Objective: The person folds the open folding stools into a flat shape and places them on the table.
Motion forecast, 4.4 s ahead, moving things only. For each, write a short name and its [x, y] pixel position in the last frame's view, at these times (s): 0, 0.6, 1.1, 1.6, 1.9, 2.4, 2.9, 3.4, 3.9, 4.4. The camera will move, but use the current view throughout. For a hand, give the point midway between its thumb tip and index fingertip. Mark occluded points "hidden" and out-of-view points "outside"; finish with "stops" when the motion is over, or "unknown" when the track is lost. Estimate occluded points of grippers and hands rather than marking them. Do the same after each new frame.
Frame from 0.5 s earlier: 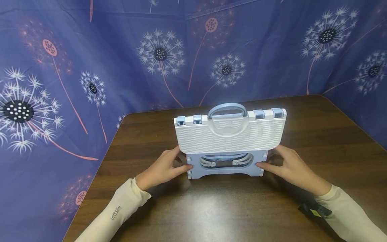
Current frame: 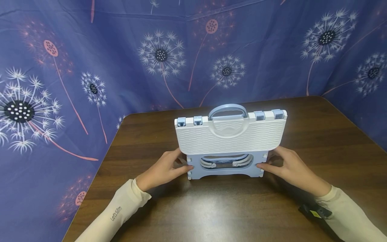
blue and white folding stool: [229, 145] [229, 145] [229, 144] [229, 144] [229, 145] [227, 142] [224, 142] [224, 146] [224, 155] [223, 161]
left hand: [197, 157] [197, 159] [197, 161] [197, 162] [197, 162] [195, 160] [195, 164] [196, 167] [197, 172] [198, 168]
right hand: [264, 159] [264, 158] [265, 161] [266, 163] [266, 164] [267, 163] [266, 166] [265, 167] [265, 173] [263, 176]

